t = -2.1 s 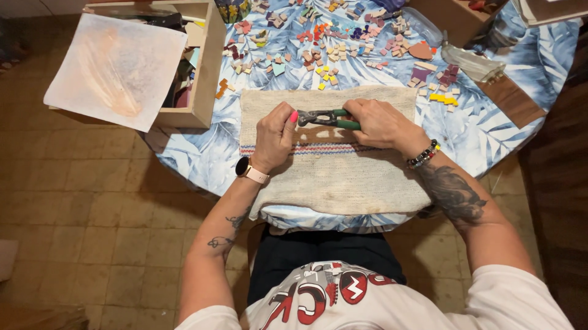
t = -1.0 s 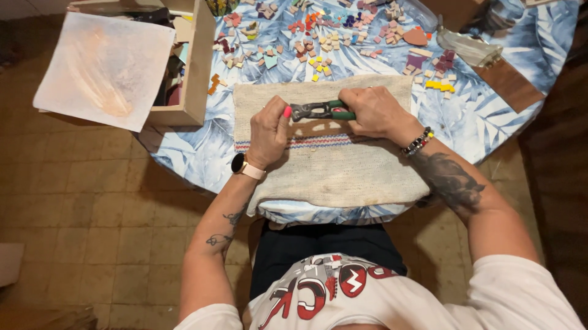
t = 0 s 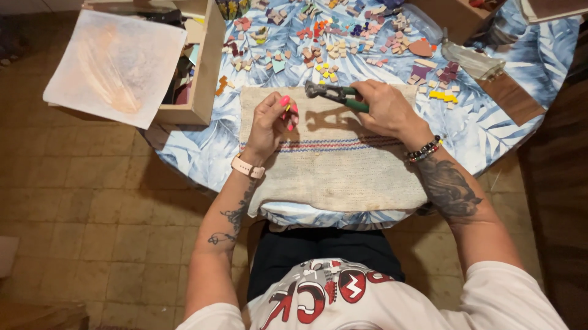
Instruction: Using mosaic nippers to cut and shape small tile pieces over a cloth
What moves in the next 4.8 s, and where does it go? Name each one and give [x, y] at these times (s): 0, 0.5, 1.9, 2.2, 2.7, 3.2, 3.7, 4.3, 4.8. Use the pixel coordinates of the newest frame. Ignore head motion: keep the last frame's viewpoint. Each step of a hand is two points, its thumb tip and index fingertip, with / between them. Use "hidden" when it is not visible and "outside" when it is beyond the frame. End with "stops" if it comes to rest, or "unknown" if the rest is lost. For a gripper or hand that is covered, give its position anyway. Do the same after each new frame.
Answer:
small yellow tile piece: [288, 107] [284, 109] [281, 109] [285, 108] [280, 104] hidden hidden [273, 117] [279, 114]
left hand: [283, 97]/[284, 108] [277, 95]/[287, 103] [275, 91]/[287, 106] [269, 88]/[291, 105] [251, 87]/[287, 101] [266, 92]/[288, 100] [284, 108]/[286, 91] [270, 93]/[290, 93] [274, 99]/[293, 86]

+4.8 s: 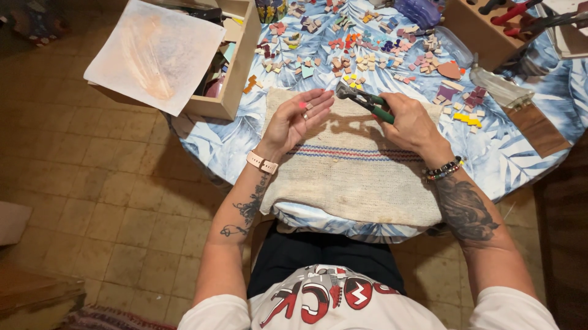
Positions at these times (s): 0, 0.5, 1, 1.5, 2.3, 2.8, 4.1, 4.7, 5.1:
green-handled mosaic nippers: [366, 101] [365, 99] [367, 98] [351, 128] [353, 124] [356, 125] [359, 120] [360, 111] [354, 116]
small yellow tile piece: [305, 116] [314, 114] [324, 113] hidden hidden hidden hidden hidden [319, 108]
left hand: [303, 101]/[322, 91] [311, 101]/[324, 99] [325, 118]/[336, 112] [341, 133]/[346, 139] [346, 136]/[347, 144] [347, 137]/[348, 147] [337, 121]/[341, 133] [310, 100]/[320, 113] [314, 104]/[318, 120]
right hand: [377, 116]/[378, 97] [377, 115]/[378, 97] [371, 121]/[366, 101] [345, 137]/[342, 119] [347, 136]/[349, 115] [344, 141]/[347, 119] [350, 135]/[351, 116] [365, 128]/[363, 114] [374, 133]/[365, 115]

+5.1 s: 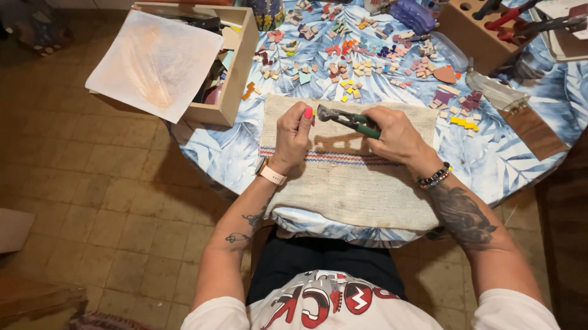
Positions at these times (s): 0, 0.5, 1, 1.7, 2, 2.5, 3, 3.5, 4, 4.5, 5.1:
green-handled mosaic nippers: [349, 120] [347, 122] [346, 122] [348, 125] [351, 128] [353, 134] [352, 124] stops
small yellow tile piece: [313, 113] [316, 114] [316, 114] [317, 117] [319, 125] [320, 135] [320, 119] stops
left hand: [308, 110]/[312, 125] [311, 112]/[311, 125] [312, 114]/[312, 125] [311, 116]/[311, 129] [316, 121]/[312, 133] [319, 131]/[314, 141] [315, 117]/[317, 128] stops

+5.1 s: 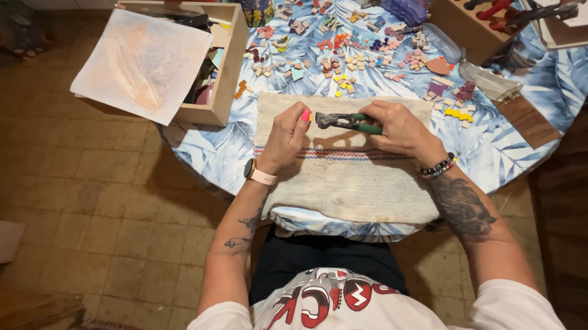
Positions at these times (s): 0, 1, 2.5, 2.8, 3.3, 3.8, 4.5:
small yellow tile piece: [310, 117] [316, 133] [318, 119] [318, 119] [318, 120] [318, 122] [317, 125]
left hand: [307, 113]/[309, 126] [314, 131]/[313, 134] [313, 116]/[315, 126] stops

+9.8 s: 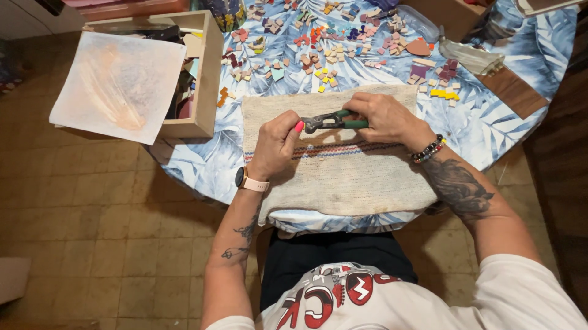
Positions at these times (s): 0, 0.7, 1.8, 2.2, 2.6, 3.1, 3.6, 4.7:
green-handled mosaic nippers: [335, 121] [336, 119] [357, 65] [358, 63] [360, 70] [356, 85] [336, 102] [334, 111]
small yellow tile piece: [304, 125] [304, 125] [289, 110] [294, 113] [303, 117] hidden hidden hidden
left hand: [299, 122]/[299, 132] [300, 124]/[300, 133] [282, 102]/[290, 106] [288, 104]/[298, 111] [296, 104]/[308, 114] [314, 121]/[321, 113] [318, 127]/[324, 107] [323, 129]/[323, 99]
right hand: [356, 123]/[349, 117] [356, 122]/[355, 117] [357, 110]/[337, 99] [360, 114]/[340, 97] [363, 119]/[345, 101] [340, 113]/[337, 100] [333, 123]/[328, 104] [326, 130]/[321, 110]

